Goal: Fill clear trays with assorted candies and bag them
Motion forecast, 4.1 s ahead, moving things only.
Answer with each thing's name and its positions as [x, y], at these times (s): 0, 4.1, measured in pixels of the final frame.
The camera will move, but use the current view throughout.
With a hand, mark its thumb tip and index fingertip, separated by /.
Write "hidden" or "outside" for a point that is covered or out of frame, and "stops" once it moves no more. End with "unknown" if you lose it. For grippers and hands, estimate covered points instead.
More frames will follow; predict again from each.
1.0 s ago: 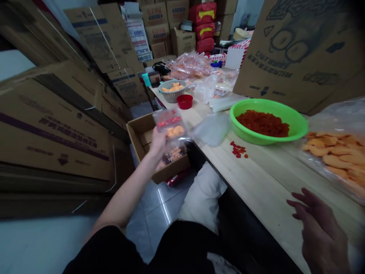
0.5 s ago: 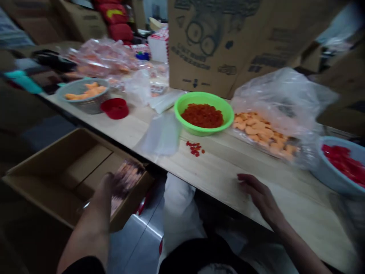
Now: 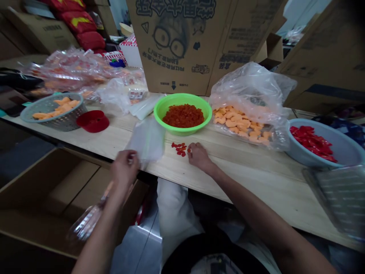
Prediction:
left hand: [135, 156]/[135, 154] [270, 172]/[259, 173]
right hand: [191, 154]/[189, 148] [266, 176]/[253, 156]

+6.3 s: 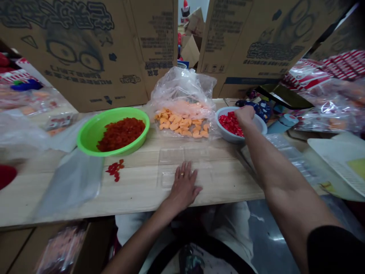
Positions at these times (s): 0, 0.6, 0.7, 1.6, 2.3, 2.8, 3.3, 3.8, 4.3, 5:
clear plastic tray: [171, 167] [165, 172] [165, 172] [172, 169] [172, 163] stops
red wrapped candies: hidden [165, 166] [165, 167] [178, 158] [173, 160] stops
red wrapped candies: hidden [184, 157] [185, 155] [190, 154] [201, 158] [212, 151] [209, 156] [204, 154] [203, 164] [204, 163]
left hand: [201, 187]/[198, 173] [159, 161]/[164, 158] [162, 160]/[165, 157] [177, 153]/[178, 151] [201, 161]/[203, 155] [203, 153]/[206, 152] [207, 152]/[210, 150] [202, 148]/[201, 150] [210, 183]/[207, 168] [181, 162]/[179, 151]
right hand: [232, 108]/[226, 116] [185, 161]/[176, 156] [186, 160]/[177, 155] [187, 153]/[185, 149] [206, 158]/[201, 150] [219, 158]/[214, 153] [214, 157]/[211, 158] [215, 161]/[209, 158] [212, 176]/[213, 161] [206, 137]/[200, 132]

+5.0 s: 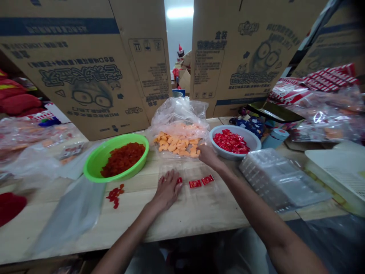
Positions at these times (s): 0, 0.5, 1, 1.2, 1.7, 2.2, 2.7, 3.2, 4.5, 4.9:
orange mango-shaped candies: hidden [200, 152] [170, 198] [171, 198] [171, 201] stops
orange mango-shaped candies: hidden hidden hidden hidden hidden [204, 150] [212, 205] [211, 210] hidden hidden
left hand: [179, 182]/[177, 172] [168, 149]/[169, 144] [165, 196]/[164, 196] [166, 198]/[169, 200] [175, 156]/[177, 158] [179, 151]/[180, 150] [207, 195]/[209, 193] [209, 224]/[210, 210] [113, 205]/[118, 197] [122, 199]/[122, 195]
right hand: [202, 155]/[197, 151] [199, 152]/[197, 149] [179, 197]/[174, 193] [180, 196]/[176, 190] [189, 159]/[188, 156] [207, 151]/[203, 150] [220, 194]/[215, 190] [218, 226]/[211, 206] [176, 200]/[164, 193] [136, 195]/[124, 190]

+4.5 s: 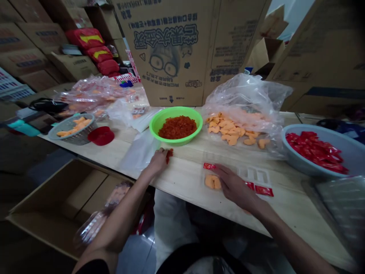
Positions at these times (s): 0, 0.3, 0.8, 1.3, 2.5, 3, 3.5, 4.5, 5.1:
left hand: [165, 159]/[168, 155] [172, 157]/[171, 154] [178, 154]/[178, 151] [223, 158]/[226, 160] [221, 132]/[220, 130] unknown
right hand: [222, 179]/[210, 168] [183, 160]/[173, 151] [204, 160]/[199, 154] [289, 176]/[282, 173] [254, 131]/[249, 129] [254, 138]/[247, 137] [229, 162]/[224, 157] [241, 163]/[233, 156] [223, 155]/[219, 151]

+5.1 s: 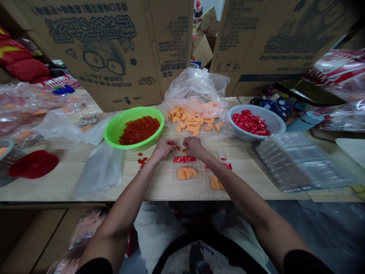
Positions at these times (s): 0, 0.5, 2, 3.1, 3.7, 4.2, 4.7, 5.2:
handful of small red gummies: [172, 143] [177, 149] [181, 148] [188, 148] stops
left hand: [176, 148]/[177, 147] [175, 150]/[178, 152] [177, 149]/[177, 149] [187, 140]/[187, 142] [206, 145]/[207, 146] [216, 151]/[220, 145] [207, 153]/[208, 153] [211, 146]/[212, 144]
right hand: [189, 148]/[185, 145] [186, 154]/[185, 150] [193, 150]/[189, 144] [210, 146]/[202, 141] [236, 159]/[228, 156] [235, 161]/[227, 159] [220, 159]/[216, 155] [227, 158]/[219, 152]

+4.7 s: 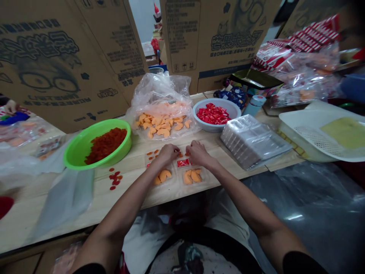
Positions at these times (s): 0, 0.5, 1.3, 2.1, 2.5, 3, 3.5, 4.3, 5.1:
left hand: [178, 153]/[180, 152] [180, 145]/[182, 143] [178, 153]/[180, 153] [197, 146]/[199, 139] [194, 139]/[193, 144] [184, 150]/[187, 148] unknown
right hand: [191, 155]/[187, 153] [196, 153]/[190, 149] [192, 152]/[187, 151] [208, 148]/[201, 146] [205, 149]/[199, 147] [193, 149]/[192, 146] [193, 151]/[190, 147] [186, 161]/[187, 149] [250, 138]/[255, 123]

